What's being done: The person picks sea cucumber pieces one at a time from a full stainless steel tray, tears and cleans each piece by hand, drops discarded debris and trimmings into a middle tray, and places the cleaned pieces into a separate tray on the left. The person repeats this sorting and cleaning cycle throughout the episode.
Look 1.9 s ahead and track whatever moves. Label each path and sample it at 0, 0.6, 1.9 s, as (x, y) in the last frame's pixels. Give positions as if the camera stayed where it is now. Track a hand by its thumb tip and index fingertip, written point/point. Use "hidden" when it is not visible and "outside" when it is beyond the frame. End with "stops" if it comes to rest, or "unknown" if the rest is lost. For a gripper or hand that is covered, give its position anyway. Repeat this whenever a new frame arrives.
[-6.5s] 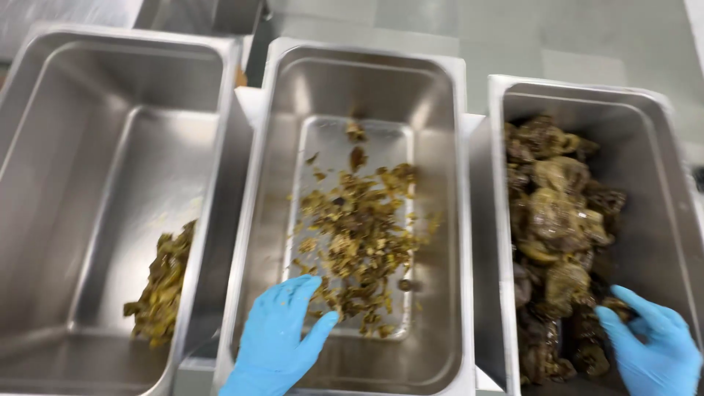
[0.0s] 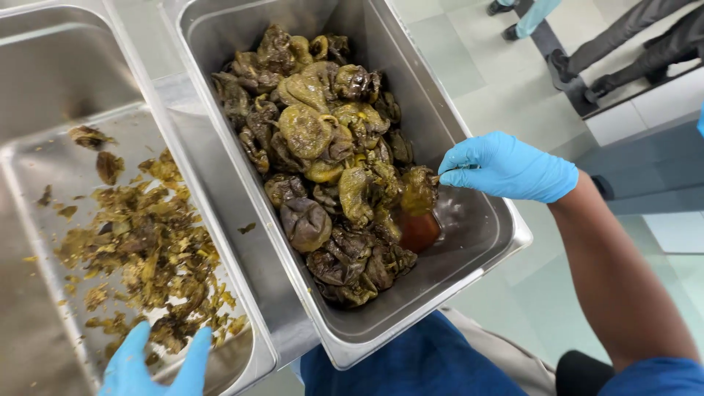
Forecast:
dark brown sea cucumber piece: (418, 189) (396, 213) (415, 196)
left hand: (202, 340)/(140, 327) (249, 340)/(177, 305) (103, 324)/(96, 309)
right hand: (447, 181)/(440, 173) (413, 201)/(413, 200) (431, 186)/(435, 180)

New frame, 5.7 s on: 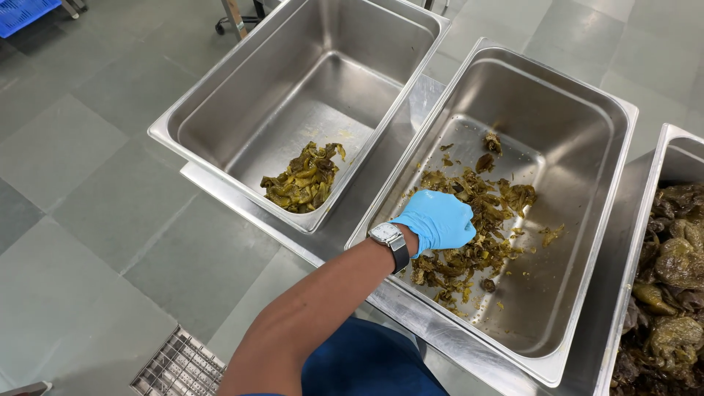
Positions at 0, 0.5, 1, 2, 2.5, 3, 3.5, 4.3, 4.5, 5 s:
olive-green wrinkled sea cucumber piece: (673, 343) (673, 343) (673, 343) (673, 343) (673, 343) (673, 343) (673, 343) (681, 386) outside outside
left hand: (468, 226)/(454, 229) (487, 261)/(473, 195) (514, 262)/(504, 211) (430, 252)/(428, 239) (438, 266)/(444, 249) (414, 267)/(419, 251) (407, 267)/(410, 251) (400, 262)/(400, 247) stops

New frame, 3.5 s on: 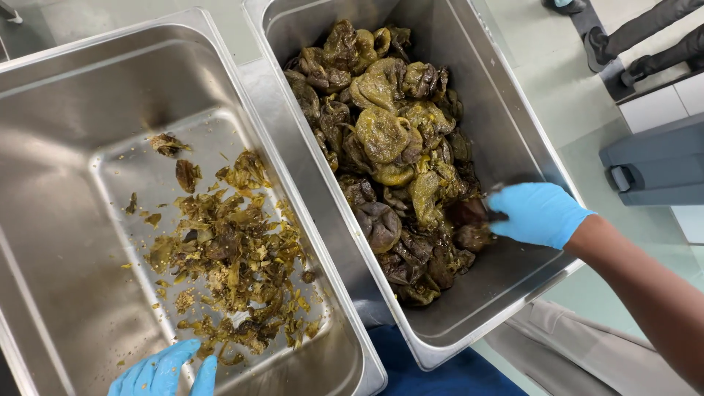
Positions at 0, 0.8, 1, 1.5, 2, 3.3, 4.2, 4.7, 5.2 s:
olive-green wrinkled sea cucumber piece: (428, 198) (443, 205) (454, 216) (464, 230) (441, 261) (270, 336) (281, 362) (286, 359) (278, 351)
left hand: (209, 354)/(190, 346) (200, 354)/(180, 349) (201, 353)/(182, 347) (203, 352)/(183, 345) (254, 374)/(239, 351) (278, 355)/(253, 324) (283, 367)/(276, 337) (287, 361)/(276, 341) (271, 371)/(249, 358)
right hand: (488, 231)/(489, 213) (460, 201)/(450, 189) (470, 204)/(453, 191) (477, 211)/(453, 199) (453, 254)/(426, 231) (309, 324)/(287, 295) (289, 321)/(272, 321) (290, 321)/(283, 320) (302, 298)/(291, 297)

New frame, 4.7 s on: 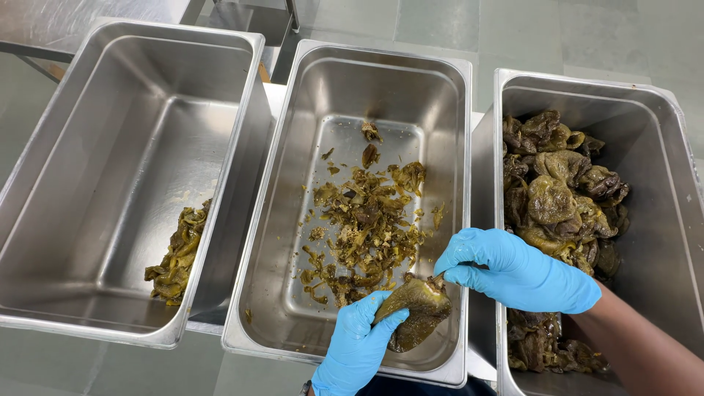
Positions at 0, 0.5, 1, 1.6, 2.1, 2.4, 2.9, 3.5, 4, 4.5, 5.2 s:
olive-green wrinkled sea cucumber piece: (414, 311) (407, 304) (397, 313) (401, 324) (397, 328) (397, 332) (401, 330) (400, 328) (402, 323) (404, 323) (403, 314)
left hand: (405, 317)/(403, 298) (393, 314)/(389, 292) (420, 333)/(400, 287) (415, 327)/(415, 305) (411, 332)/(416, 310) (408, 338)/(415, 314) (410, 345)/(412, 292) (397, 317)/(401, 304) (395, 315)/(398, 290) (394, 326)/(393, 297) (388, 303)/(391, 289)
right hand: (449, 279)/(442, 276) (451, 275)/(438, 271) (430, 291)/(417, 291) (440, 309)/(426, 285) (432, 309)/(432, 304) (436, 313)/(427, 316) (438, 315)/(440, 338) (441, 329)/(437, 319) (435, 320)/(429, 315) (439, 322)/(434, 310) (438, 313)/(418, 266)

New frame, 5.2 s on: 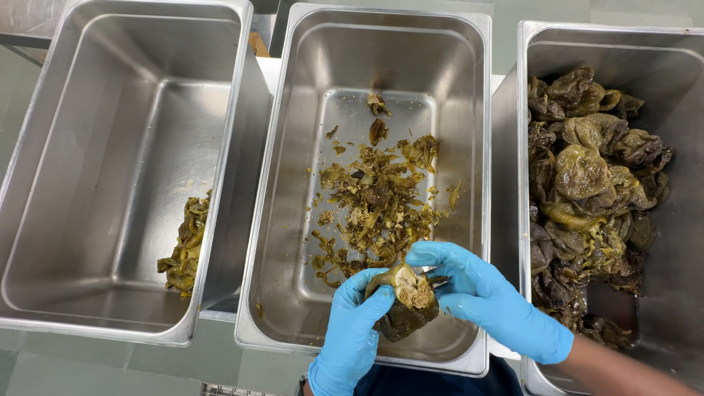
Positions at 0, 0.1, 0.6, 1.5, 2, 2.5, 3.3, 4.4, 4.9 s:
olive-green wrinkled sea cucumber piece: (404, 301) (403, 302) (411, 295) (416, 300) (418, 307) (420, 306) (420, 302) (418, 294) (415, 293)
left hand: (388, 289)/(392, 274) (394, 290)/(398, 275) (409, 297)/(411, 286) (406, 291)/(406, 286) (398, 285)/(400, 287) (395, 281)/(400, 287) (394, 280)/(399, 285) (419, 297)/(420, 282) (408, 286)/(406, 272)
right hand: (441, 300)/(419, 250) (430, 313)/(403, 244) (416, 299)/(408, 278) (417, 279)/(408, 281) (422, 280)/(408, 274) (428, 275)/(414, 267) (431, 291)/(411, 271) (425, 279)/(421, 272) (431, 261)/(420, 258)

